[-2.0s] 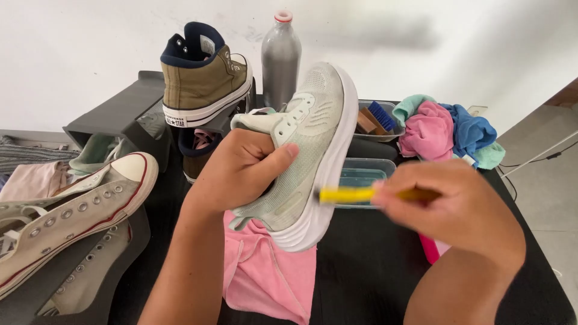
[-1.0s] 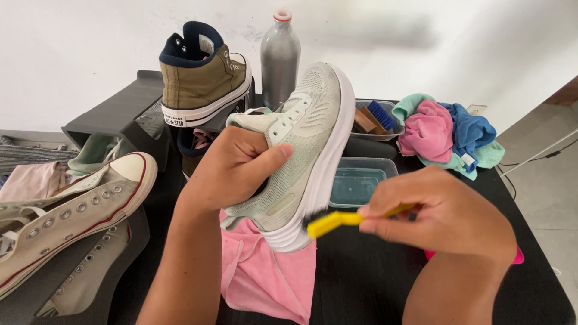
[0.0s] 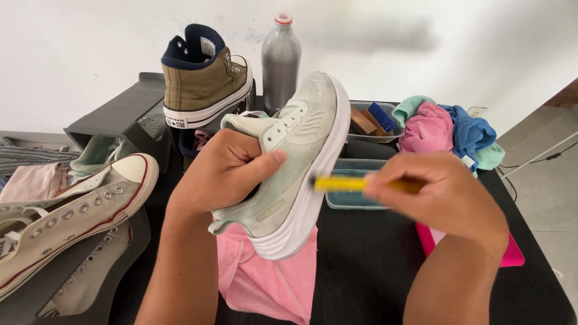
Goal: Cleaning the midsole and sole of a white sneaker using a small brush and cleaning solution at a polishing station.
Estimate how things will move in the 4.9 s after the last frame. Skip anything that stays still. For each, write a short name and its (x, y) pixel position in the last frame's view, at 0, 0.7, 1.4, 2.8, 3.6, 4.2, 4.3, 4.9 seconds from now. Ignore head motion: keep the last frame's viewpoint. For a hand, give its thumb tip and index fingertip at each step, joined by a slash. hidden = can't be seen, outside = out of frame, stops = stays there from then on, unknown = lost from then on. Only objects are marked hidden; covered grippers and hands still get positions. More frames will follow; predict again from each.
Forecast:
white and mint knit sneaker: (293, 167) (293, 170) (284, 190) (273, 227) (286, 153) (293, 115) (293, 110) (312, 115)
small yellow brush: (365, 184) (363, 193) (385, 162) (387, 153) (366, 192) (390, 145) (388, 136) (404, 143)
left hand: (282, 155)/(233, 171) (285, 159)/(235, 174) (281, 175)/(228, 184) (276, 206)/(221, 197) (281, 118)/(242, 151) (304, 150)/(304, 111) (306, 142)/(300, 101) (313, 140)/(307, 94)
right hand: (372, 193)/(368, 192) (368, 203)/(367, 200) (388, 169)/(382, 160) (391, 157)/(386, 155) (370, 202)/(367, 200) (394, 158)/(394, 149) (391, 150)/(390, 138) (415, 170)/(412, 147)

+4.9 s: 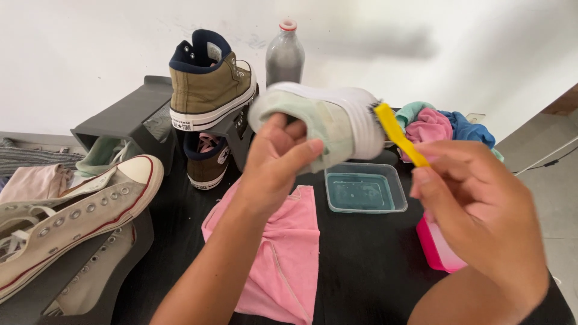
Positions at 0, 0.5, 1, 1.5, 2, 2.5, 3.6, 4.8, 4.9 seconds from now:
white and mint knit sneaker: (319, 119) (344, 162) (295, 200) (294, 213) (298, 212) (304, 177) (307, 180) (294, 180) (282, 176)
small yellow brush: (408, 147) (469, 133) (402, 188) (355, 194) (344, 193) (389, 131) (368, 139) (354, 181) (331, 199)
left hand: (320, 143)/(313, 99) (329, 140)/(344, 144) (301, 142)/(317, 163) (308, 156)/(319, 178) (310, 148)/(323, 166) (290, 120)/(290, 137) (295, 131)/(289, 146) (267, 159)/(260, 141) (245, 167)/(238, 147)
right hand: (419, 174)/(415, 151) (483, 159)/(490, 142) (414, 192)/(406, 176) (366, 198)/(357, 186) (358, 201)/(348, 181) (405, 148)/(401, 129) (386, 155)/(376, 135) (357, 190)/(357, 183) (335, 207)/(334, 210)

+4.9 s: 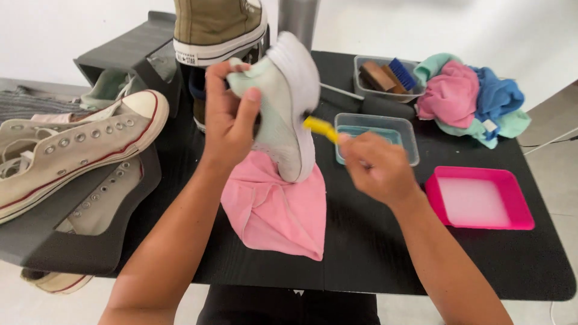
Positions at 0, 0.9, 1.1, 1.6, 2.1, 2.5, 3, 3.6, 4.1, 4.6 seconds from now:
white and mint knit sneaker: (285, 107) (274, 100) (275, 102) (275, 100) (275, 100) (275, 103) (275, 102) stops
small yellow brush: (336, 137) (337, 147) (352, 135) (373, 136) (372, 132) (368, 139) stops
left hand: (247, 92)/(240, 71) (252, 104)/(229, 67) stops
right hand: (339, 146)/(338, 149) (344, 155)/(338, 145) (362, 145)/(357, 137) (380, 145)/(376, 134) (381, 139)/(378, 136) (379, 149)/(375, 142) (380, 149)/(376, 142) (379, 152)/(373, 146) stops

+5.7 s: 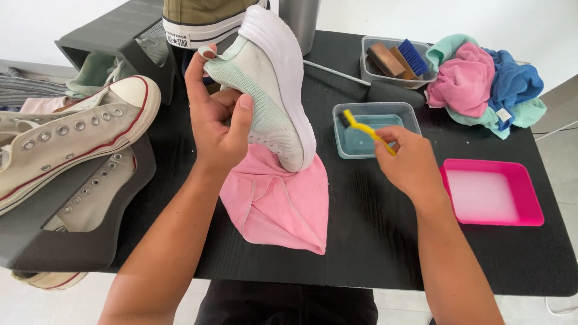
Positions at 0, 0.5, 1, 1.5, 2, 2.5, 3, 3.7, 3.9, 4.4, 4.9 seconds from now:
white and mint knit sneaker: (271, 90) (272, 90) (273, 88) (280, 94) (274, 160) (274, 172) (277, 172) (277, 174) (276, 174) (276, 174) (273, 183)
small yellow brush: (368, 131) (359, 122) (358, 122) (376, 117) (344, 154) (336, 166) (335, 172) (340, 150) (343, 143) (335, 167) (334, 169)
left hand: (246, 96)/(216, 54) (247, 100)/(215, 54) (262, 95)/(196, 44) (259, 87)/(260, 97) (261, 108)/(263, 126) (268, 121)/(259, 141) (269, 123)/(267, 137) (271, 125)/(268, 137) (270, 125)/(269, 137) (270, 126)/(269, 138) (269, 131)/(271, 146)
right hand: (378, 143)/(375, 134) (372, 139)/(371, 128) (370, 139)/(368, 127) (387, 134)/(387, 120) (358, 162)/(354, 150) (353, 174)/(343, 166) (340, 175)/(346, 177) (344, 151)/(351, 153) (346, 147)/(351, 143) (341, 167)/(341, 165) (340, 170)/(341, 169)

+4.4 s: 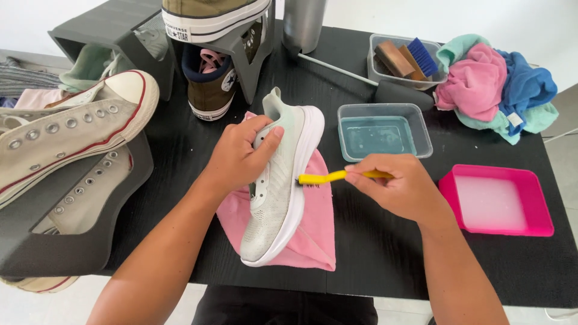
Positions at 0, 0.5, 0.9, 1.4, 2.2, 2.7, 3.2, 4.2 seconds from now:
small yellow brush: (343, 175) (342, 176) (343, 180) (341, 184) (351, 165) (348, 172) (348, 165) (342, 173)
right hand: (350, 175)/(349, 174) (348, 178)/(350, 177) (350, 180)/(352, 181) (347, 184)/(343, 185) (358, 172)/(359, 173) (356, 179)/(349, 178) (356, 174)/(351, 171) (354, 179)/(345, 175)

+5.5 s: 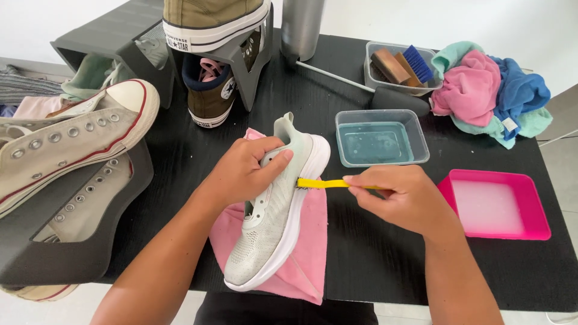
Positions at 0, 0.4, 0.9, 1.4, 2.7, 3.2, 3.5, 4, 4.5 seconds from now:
white and mint knit sneaker: (275, 206) (275, 206) (275, 208) (274, 209) (276, 188) (273, 168) (272, 168) (276, 170) (276, 170)
small yellow brush: (343, 183) (355, 167) (358, 169) (360, 157) (342, 173) (341, 175) (338, 177) (347, 198) (338, 209)
left hand: (282, 153)/(281, 164) (284, 154)/(282, 166) (286, 156)/(284, 168) (287, 158)/(284, 169) (267, 128)/(268, 145) (255, 118)/(258, 135) (253, 112)/(259, 128) (267, 125)/(263, 137) (268, 126)/(265, 136)
right hand: (357, 189)/(345, 184) (369, 173)/(356, 167) (371, 175)/(360, 168) (371, 163)/(362, 156) (354, 177)/(347, 175) (352, 180)/(344, 174) (348, 181)/(341, 176) (357, 198)/(354, 200) (352, 209)/(349, 215)

